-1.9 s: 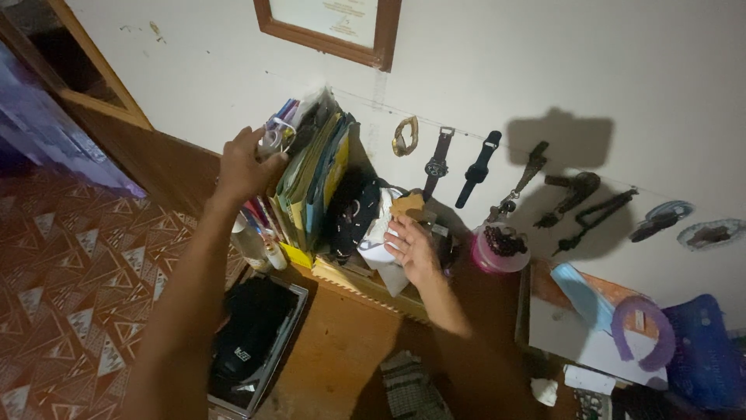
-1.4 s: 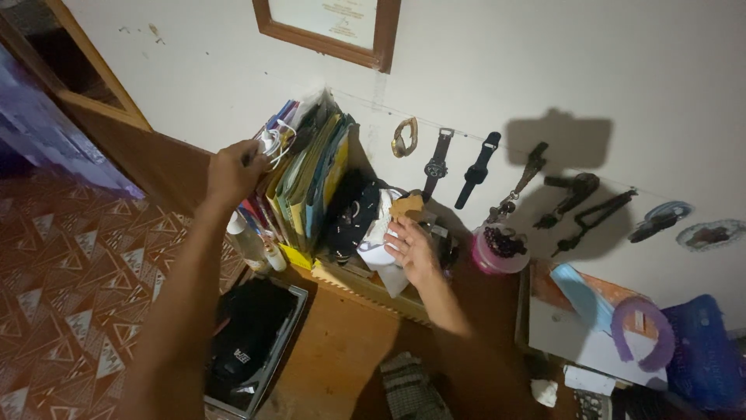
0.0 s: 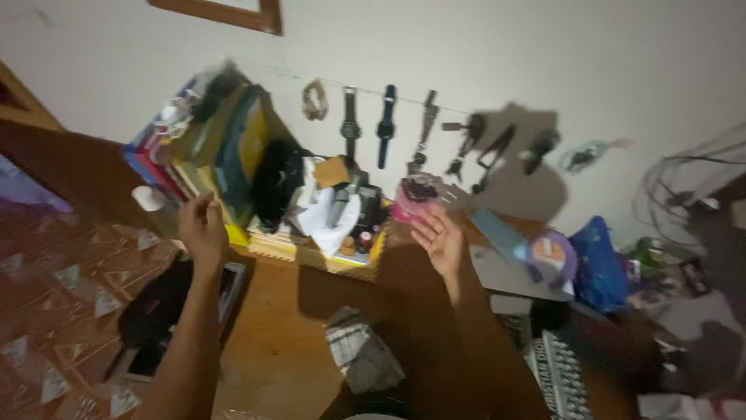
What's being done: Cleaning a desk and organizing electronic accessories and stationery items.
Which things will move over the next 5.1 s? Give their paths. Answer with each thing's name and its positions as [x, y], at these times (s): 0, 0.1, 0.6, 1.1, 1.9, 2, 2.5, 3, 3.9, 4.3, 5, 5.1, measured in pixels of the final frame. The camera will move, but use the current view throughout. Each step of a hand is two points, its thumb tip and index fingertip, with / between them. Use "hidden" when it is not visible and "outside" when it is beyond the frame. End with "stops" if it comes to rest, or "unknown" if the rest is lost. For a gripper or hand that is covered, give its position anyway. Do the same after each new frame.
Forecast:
white wall charger with USB cable: hidden hidden outside outside outside outside outside outside outside [673, 295] [595, 282] [594, 274]
left hand: [213, 203]/[208, 195] [241, 213]/[239, 207] [383, 258]/[385, 259] [439, 255]/[440, 255] [583, 274]/[573, 263] [614, 279]/[599, 264] [718, 302]/[695, 284] outside [725, 317]/[718, 293] [600, 287]/[581, 252] [510, 299]/[502, 284] [502, 303]/[500, 293]
right hand: [443, 212]/[429, 207] [476, 218]/[460, 212] [656, 285]/[642, 282] [744, 326]/[725, 312] outside outside outside outside outside [725, 294]/[691, 269] [542, 267]/[532, 238] [542, 254]/[539, 229]

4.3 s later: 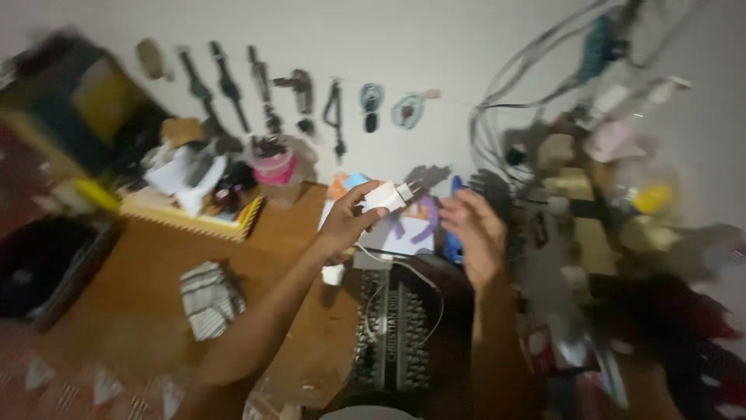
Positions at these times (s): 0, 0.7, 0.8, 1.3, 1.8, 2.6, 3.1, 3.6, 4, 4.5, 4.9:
white wall charger with USB cable: [386, 197] [309, 184] [308, 177] [320, 135] [291, 139] [281, 157] [268, 200] [232, 210] [230, 205] [231, 191] [236, 188]
left hand: [385, 213]/[382, 187] [308, 228]/[310, 217] [305, 233]/[310, 227] [286, 238]/[294, 239] [265, 242]/[268, 241] [281, 257]/[283, 260] [247, 223]/[244, 224] [231, 203]/[235, 212] [227, 201]/[239, 192] [253, 224]/[249, 206] [275, 237]/[286, 230]
right hand: [469, 208]/[462, 194] [315, 191]/[318, 169] [317, 180]/[323, 160] [341, 130]/[344, 124] [312, 134]/[316, 119] [310, 129]/[286, 131] [281, 189]/[271, 188] [254, 217]/[254, 190] [251, 216]/[255, 182] [253, 188]/[256, 162] [265, 173]/[261, 164]

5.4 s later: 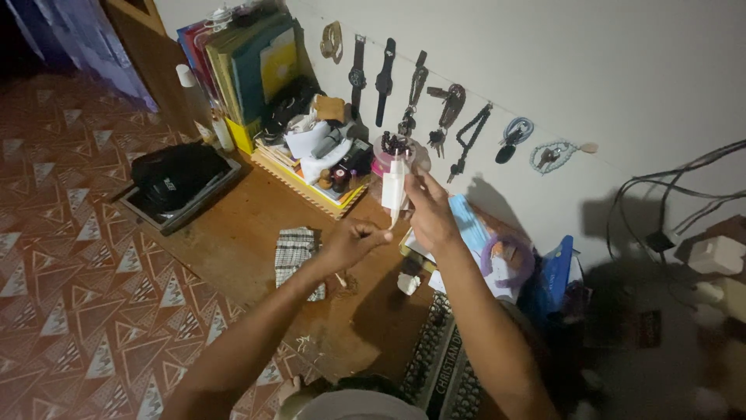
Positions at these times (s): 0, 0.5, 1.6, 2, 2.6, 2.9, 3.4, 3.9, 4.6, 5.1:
white wall charger with USB cable: [394, 187] [395, 186] [402, 183] [395, 191] [380, 218] [377, 221] [379, 218] [385, 191] [387, 195] [380, 201]
left hand: [388, 236]/[382, 245] [387, 232]/[380, 243] [381, 241]/[379, 246] [376, 245]/[371, 251] [359, 219]/[355, 215] [354, 208]/[347, 201] [358, 196]/[362, 193] [373, 216]/[378, 188] [366, 241]/[375, 221] [358, 230]/[354, 197]
right hand: [410, 176]/[398, 167] [411, 178]/[405, 169] [418, 175]/[411, 168] [414, 180]/[401, 172] [387, 212]/[380, 202] [378, 223]/[374, 213] [374, 219]/[383, 197] [384, 195]/[391, 174] [407, 183]/[395, 177] [402, 189]/[387, 183]

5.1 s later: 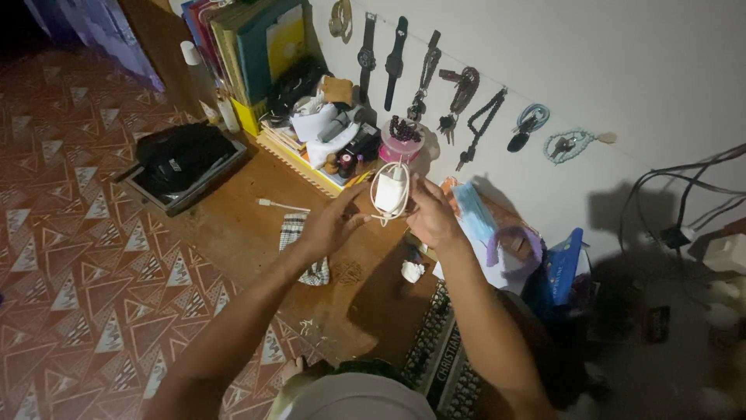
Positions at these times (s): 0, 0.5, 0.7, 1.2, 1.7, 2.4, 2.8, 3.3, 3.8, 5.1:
white wall charger with USB cable: [390, 191] [381, 203] [377, 210] [374, 210] [379, 188] [381, 191] [374, 188] [347, 174] [310, 149] [300, 62]
left hand: [368, 220]/[364, 187] [362, 211]/[368, 195] [358, 206]/[357, 201] [357, 182]/[350, 186] [363, 191]/[367, 182] [371, 211]/[366, 187] [367, 215]/[357, 188] [342, 203]/[330, 170] [309, 167]/[300, 142] [293, 68]/[292, 60]
right hand: [414, 180]/[398, 173] [400, 193]/[389, 183] [387, 206]/[378, 194] [370, 211]/[369, 190] [377, 194]/[386, 172] [377, 193]/[389, 173] [371, 191]/[385, 178] [345, 179]/[359, 172] [310, 166]/[330, 149] [362, 153]/[365, 149]

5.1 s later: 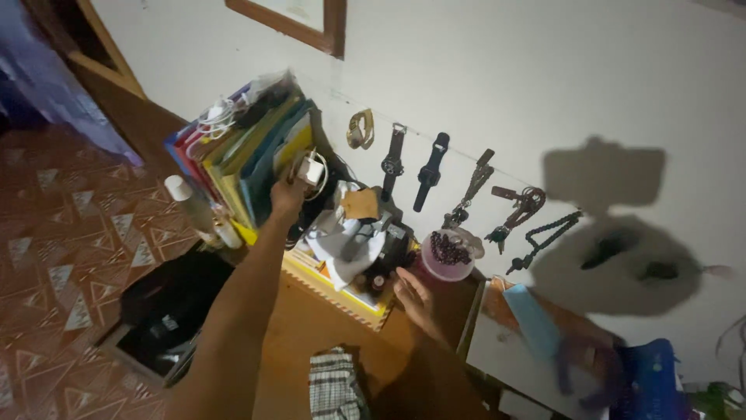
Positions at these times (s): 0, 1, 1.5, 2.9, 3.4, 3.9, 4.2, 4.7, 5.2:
left hand: [302, 177]/[299, 166] [302, 179]/[293, 171] [311, 209]/[302, 197] [394, 365]/[396, 359] [386, 409]/[387, 403] outside/[331, 408] outside/[331, 414] outside outside
right hand: [400, 285]/[399, 270] [401, 283]/[404, 270] [428, 293]/[428, 277] outside outside outside outside outside outside

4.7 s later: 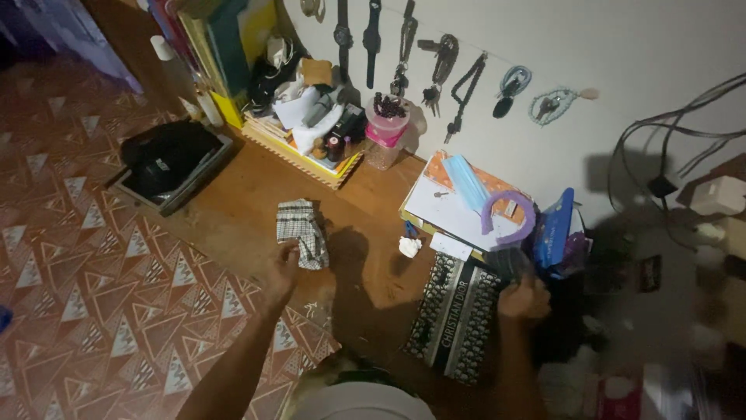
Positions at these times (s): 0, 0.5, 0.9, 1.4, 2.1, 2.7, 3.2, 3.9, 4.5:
round maroon and gray striped cap: [509, 264] [493, 235] [405, 209] [356, 200] [304, 120] [301, 60] [300, 57] [299, 52] [297, 51]
left hand: [295, 249]/[297, 244] [317, 251]/[317, 243] [332, 252]/[324, 227] [365, 259]/[341, 220] [283, 137]/[288, 123] [280, 77]/[269, 71] [280, 71]/[274, 66] [283, 61]/[275, 65] [272, 73]/[270, 78]
right hand: [513, 278]/[524, 269] [500, 242]/[516, 241] [438, 209]/[435, 204] [385, 197]/[383, 196] [339, 127]/[312, 129] [316, 56]/[335, 72] [315, 50]/[334, 61] [318, 54]/[334, 59] [304, 73]/[319, 55]

